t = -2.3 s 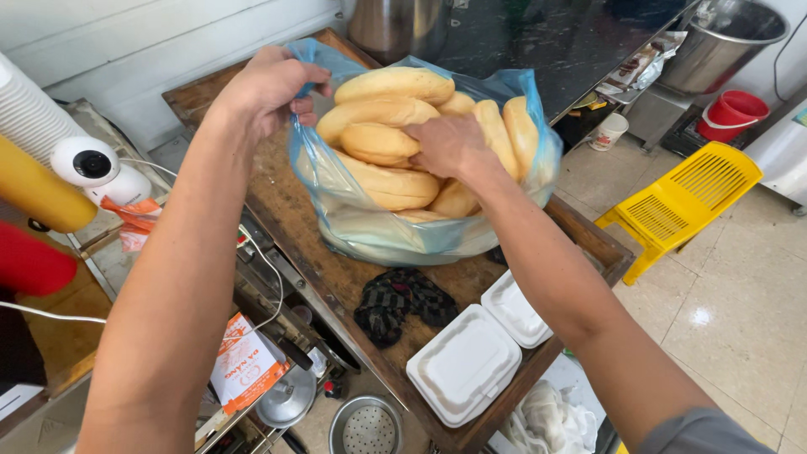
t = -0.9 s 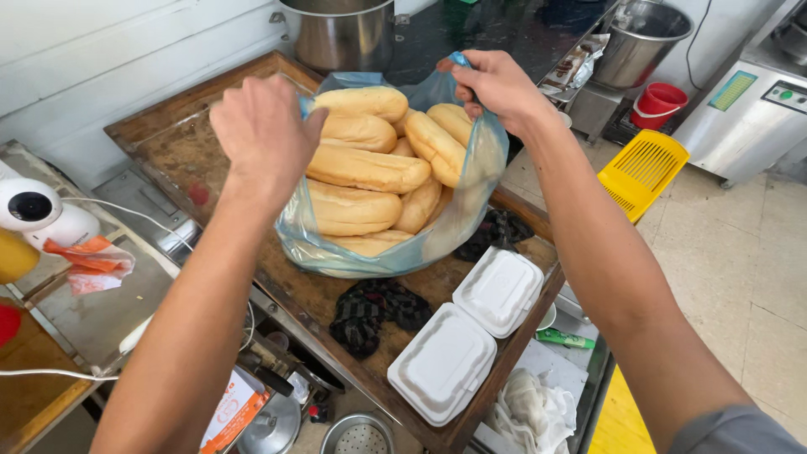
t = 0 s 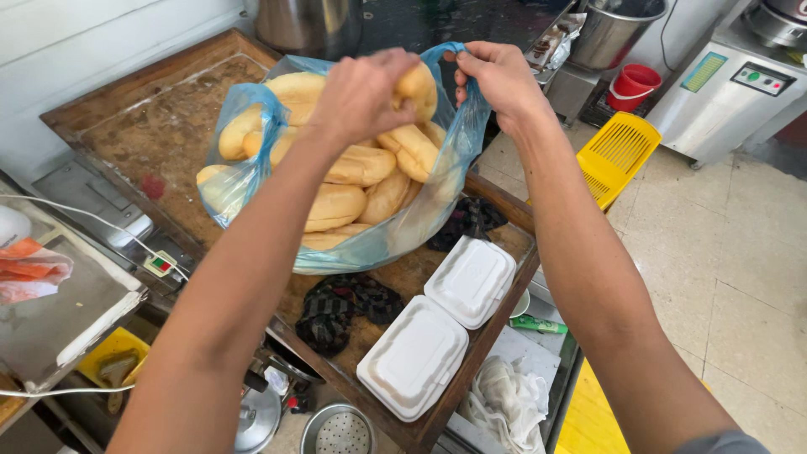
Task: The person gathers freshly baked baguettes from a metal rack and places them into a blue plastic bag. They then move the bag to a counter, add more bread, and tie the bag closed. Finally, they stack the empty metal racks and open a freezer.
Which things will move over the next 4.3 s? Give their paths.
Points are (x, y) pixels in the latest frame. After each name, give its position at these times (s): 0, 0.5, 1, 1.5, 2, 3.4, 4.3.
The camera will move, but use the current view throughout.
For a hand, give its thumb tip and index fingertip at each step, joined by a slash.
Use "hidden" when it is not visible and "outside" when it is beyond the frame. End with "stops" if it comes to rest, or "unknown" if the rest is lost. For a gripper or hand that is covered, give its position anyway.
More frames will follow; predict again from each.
blue plastic bag of baguettes: (347, 170) (343, 167) (332, 164) (331, 169) (333, 171) (344, 179) (337, 193)
single baguette: (414, 91) (360, 190) (406, 187) (384, 211) (384, 211) hidden hidden
left hand: (408, 104)/(412, 62) (325, 193)/(313, 162) (386, 234)/(367, 221) (289, 145)/(245, 114) (415, 196)/(368, 156) (322, 33)/(313, 31) (342, 98)/(340, 80)
right hand: (459, 55)/(446, 60) (455, 58)/(443, 62) (431, 52)/(412, 52) (381, 69)/(367, 63) (375, 78)/(364, 40) outside/(336, 10) (304, 63)/(310, 75)

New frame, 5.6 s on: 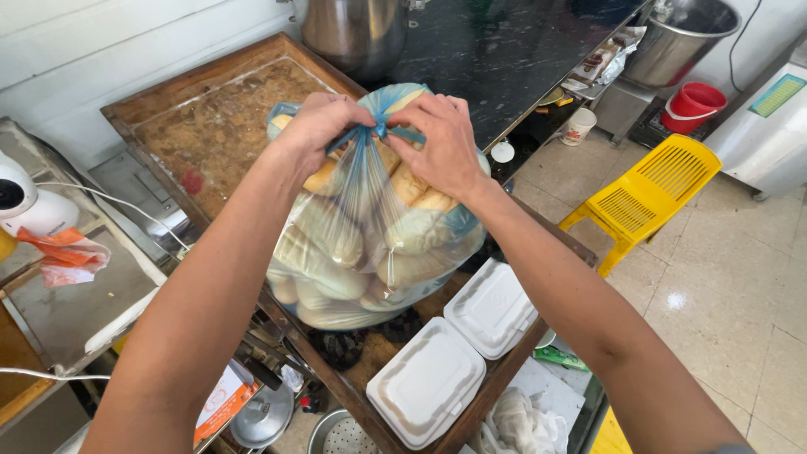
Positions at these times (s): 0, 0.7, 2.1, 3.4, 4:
blue plastic bag of baguettes: (375, 214) (367, 212) (358, 219) (364, 221) (378, 217)
left hand: (371, 121)/(365, 120) (373, 99)/(350, 123) (358, 119)/(361, 111) (368, 125)/(367, 143) (352, 120)/(346, 121)
right hand: (386, 147)/(389, 125) (380, 113)/(384, 114) (367, 136)/(361, 142) (370, 138)/(384, 133) (403, 139)/(399, 117)

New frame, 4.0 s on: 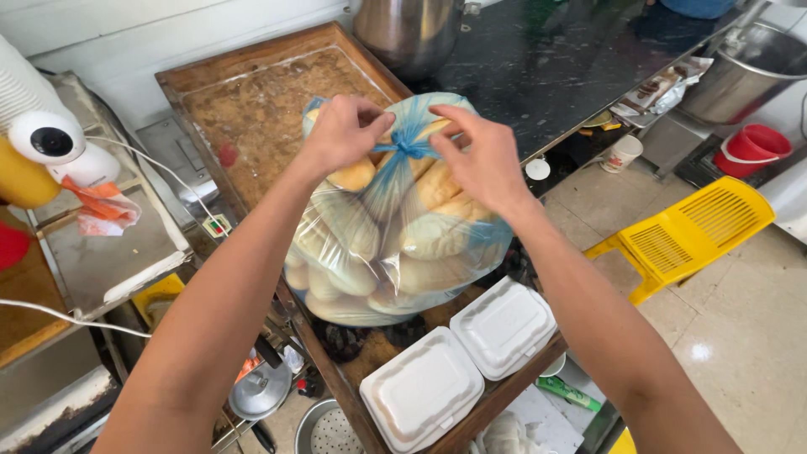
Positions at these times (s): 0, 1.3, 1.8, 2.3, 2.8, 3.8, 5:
left hand: (387, 113)/(381, 113) outside unknown
right hand: (435, 138)/(434, 116) outside unknown

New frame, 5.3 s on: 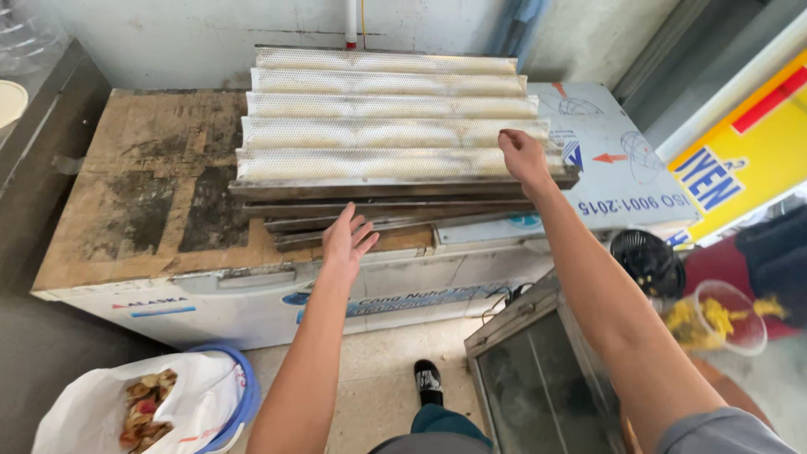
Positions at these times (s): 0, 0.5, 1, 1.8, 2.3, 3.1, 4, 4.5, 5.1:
perforated metal baguette tray: (393, 121) (392, 130) (408, 126) (421, 129) (430, 122) (247, 355) outside outside outside
left hand: (350, 209)/(354, 214) (342, 180)/(340, 197) (356, 175)/(350, 193) (385, 162)/(359, 199) (362, 151)/(345, 183) outside outside outside outside
right hand: (502, 136)/(502, 133) (524, 103)/(532, 115) (533, 81)/(540, 97) (528, 82)/(526, 98) (539, 69)/(537, 79) unknown

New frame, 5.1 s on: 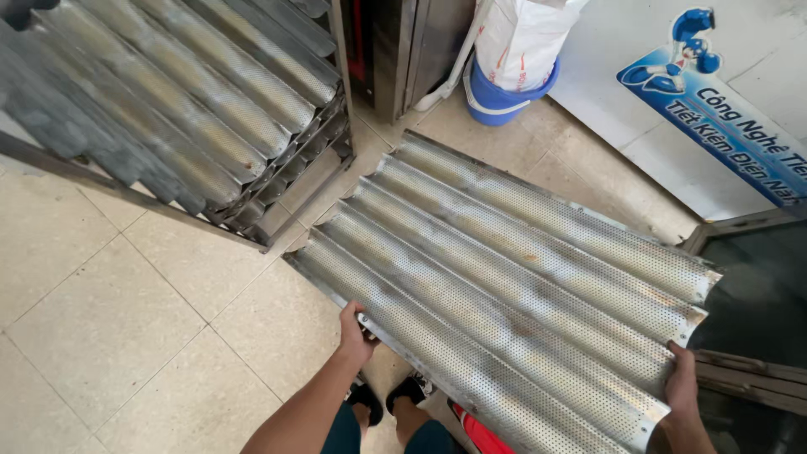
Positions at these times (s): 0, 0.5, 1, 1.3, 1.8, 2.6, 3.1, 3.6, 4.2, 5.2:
perforated metal baguette tray: (504, 296) (429, 261) (416, 257) (404, 252) (357, 229) (302, 195) hidden hidden hidden hidden
left hand: (364, 304)/(370, 309) (321, 279)/(330, 277) (310, 273)/(320, 270) (313, 270)/(320, 267) (312, 251)/(288, 248) (326, 256)/(304, 242) (503, 205)/(506, 193) (775, 43)/(768, 59) outside outside
right hand: (679, 341)/(656, 336) (540, 297)/(533, 297) (518, 298)/(512, 295) (500, 288)/(495, 295) (440, 268)/(435, 274) (342, 197)/(340, 197) (578, 175)/(565, 171) outside outside outside

